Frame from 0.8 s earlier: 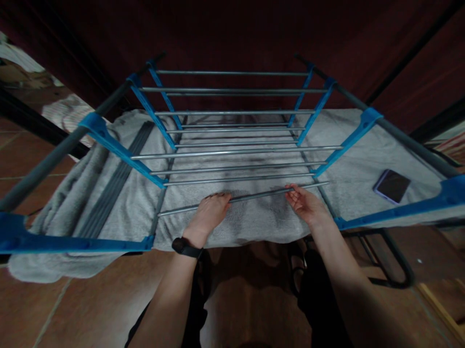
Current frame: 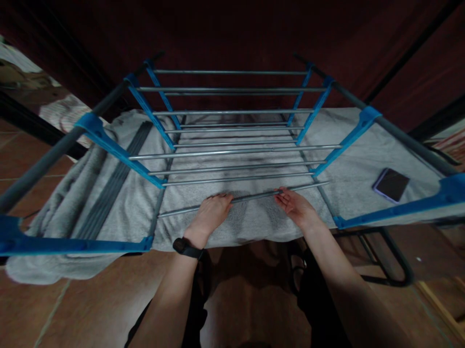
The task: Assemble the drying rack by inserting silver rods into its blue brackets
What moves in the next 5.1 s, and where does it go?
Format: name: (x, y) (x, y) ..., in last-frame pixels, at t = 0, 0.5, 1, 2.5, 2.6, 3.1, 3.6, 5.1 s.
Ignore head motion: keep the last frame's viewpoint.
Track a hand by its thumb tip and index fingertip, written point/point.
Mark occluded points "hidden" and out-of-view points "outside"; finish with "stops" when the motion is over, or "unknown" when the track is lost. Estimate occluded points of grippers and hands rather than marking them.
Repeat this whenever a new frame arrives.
silver metal rod: (246, 197) (252, 196) (265, 190) (265, 188) (264, 188) (256, 190) (253, 189) (237, 185)
left hand: (230, 205)/(232, 204) (228, 205)/(231, 203) (217, 198)/(217, 195) (187, 183)/(191, 182) (181, 184)/(190, 182) (203, 185)/(202, 182) (209, 187)/(209, 186) (206, 185)/(204, 184)
right hand: (283, 191)/(285, 188) (288, 190)/(290, 186) (304, 186)/(307, 183) (303, 189)/(305, 185) (302, 189)/(304, 184) (295, 191)/(297, 186) (293, 191)/(295, 187) (312, 182)/(313, 182)

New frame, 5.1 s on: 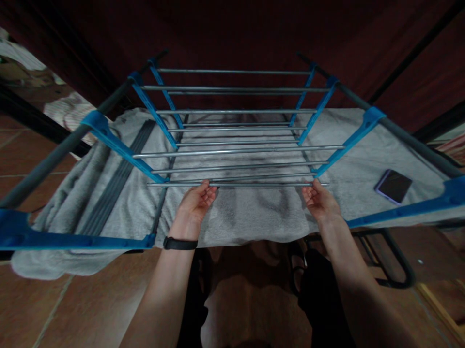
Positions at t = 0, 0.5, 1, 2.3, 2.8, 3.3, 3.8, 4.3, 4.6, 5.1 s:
silver metal rod: (239, 185) (233, 185) (235, 184) (251, 186) (256, 186) (257, 186) (242, 185) (261, 187) (270, 186) (276, 187)
left hand: (209, 184)/(207, 182) (212, 185)/(211, 183) (207, 184)/(207, 182) (181, 184)/(177, 184) (175, 187)/(165, 181) (176, 187)/(168, 183) (187, 182)/(180, 180) (211, 183)/(210, 182) (227, 184)/(226, 187) (238, 189)/(242, 186)
right hand: (314, 182)/(316, 183) (309, 184)/(311, 184) (310, 185)/(312, 183) (328, 185)/(330, 184) (336, 185)/(336, 185) (334, 186)/(338, 184) (316, 186)/(317, 182) (294, 189)/(297, 186) (290, 187)/(294, 187) (289, 188)/(294, 188)

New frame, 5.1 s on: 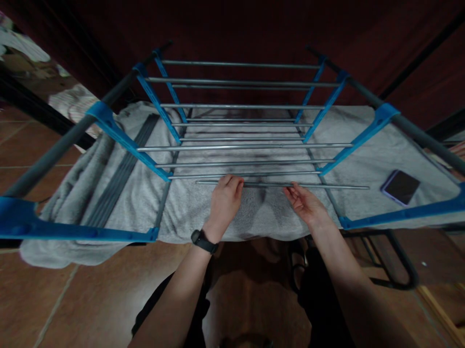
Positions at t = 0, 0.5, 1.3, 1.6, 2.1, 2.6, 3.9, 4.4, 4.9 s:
silver metal rod: (280, 185) (274, 188) (276, 189) (276, 189) (263, 186) (266, 177) (251, 148) (251, 144) (262, 125)
left hand: (242, 185)/(246, 183) (240, 197)/(251, 190) (241, 199)/(252, 193) (237, 197)/(248, 191) (224, 193)/(235, 187) (219, 188)/(226, 182) unknown
right hand: (293, 185)/(298, 185) (294, 186)/(295, 184) (296, 187)/(299, 184) (300, 186)/(301, 183) (309, 181)/(312, 180) (326, 169)/(327, 172) (342, 120)/(341, 121) (344, 119)/(341, 121) (374, 136)/(389, 129)

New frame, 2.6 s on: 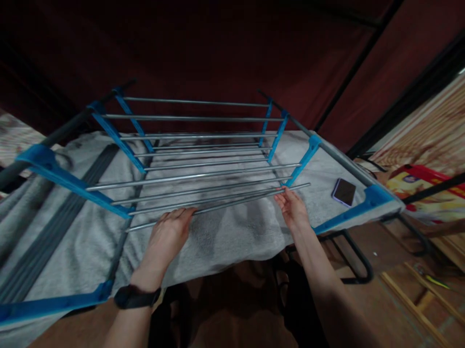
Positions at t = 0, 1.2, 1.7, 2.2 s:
silver metal rod: (236, 201) (216, 178) (216, 174) (221, 160)
right hand: (285, 188)/(286, 189) (285, 151)/(284, 151) (286, 150)/(285, 151) (311, 160)/(321, 153)

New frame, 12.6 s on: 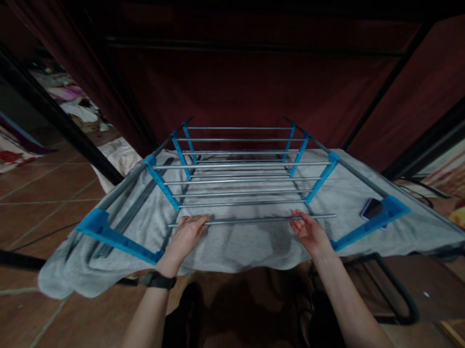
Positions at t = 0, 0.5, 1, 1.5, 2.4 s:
silver metal rod: (252, 220) (248, 224) (247, 226) (244, 226) (243, 229)
left hand: (204, 228)/(209, 226) (210, 229)/(221, 225) (212, 232)/(222, 228) (223, 232)/(229, 230) (228, 234)/(232, 235)

